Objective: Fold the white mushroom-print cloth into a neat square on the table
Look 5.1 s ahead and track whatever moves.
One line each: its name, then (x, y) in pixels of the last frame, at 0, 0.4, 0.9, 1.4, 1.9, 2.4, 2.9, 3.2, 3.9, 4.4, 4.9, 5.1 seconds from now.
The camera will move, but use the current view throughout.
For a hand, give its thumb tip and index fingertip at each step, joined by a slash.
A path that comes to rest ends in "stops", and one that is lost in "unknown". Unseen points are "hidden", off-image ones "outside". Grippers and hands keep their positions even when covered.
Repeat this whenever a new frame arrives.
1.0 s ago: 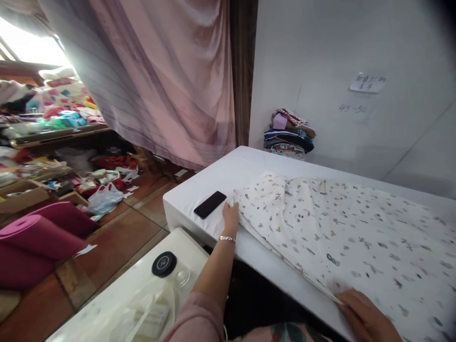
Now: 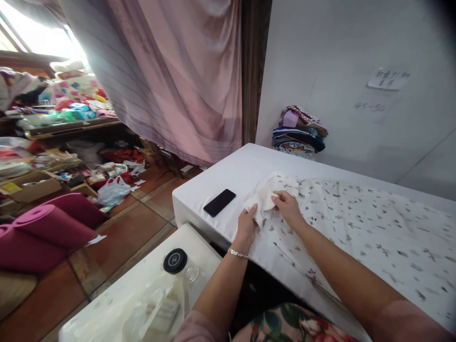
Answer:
left hand: (259, 205)/(259, 205) (255, 206)/(255, 214) (256, 208)/(261, 211) (257, 208)/(258, 210) (237, 193)/(239, 196) (234, 200)/(235, 199) (233, 203)/(230, 196) (233, 203)/(229, 197) (230, 205)/(226, 199) stops
right hand: (272, 196)/(272, 196) (257, 204)/(257, 202) (258, 206)/(254, 202) (262, 212)/(249, 201) (292, 249)/(285, 240) (282, 248)/(279, 249) (282, 247)/(281, 249) (280, 251)/(279, 255) (280, 259)/(280, 256) (285, 250)/(282, 251) (285, 246)/(280, 244) (289, 227)/(288, 227)

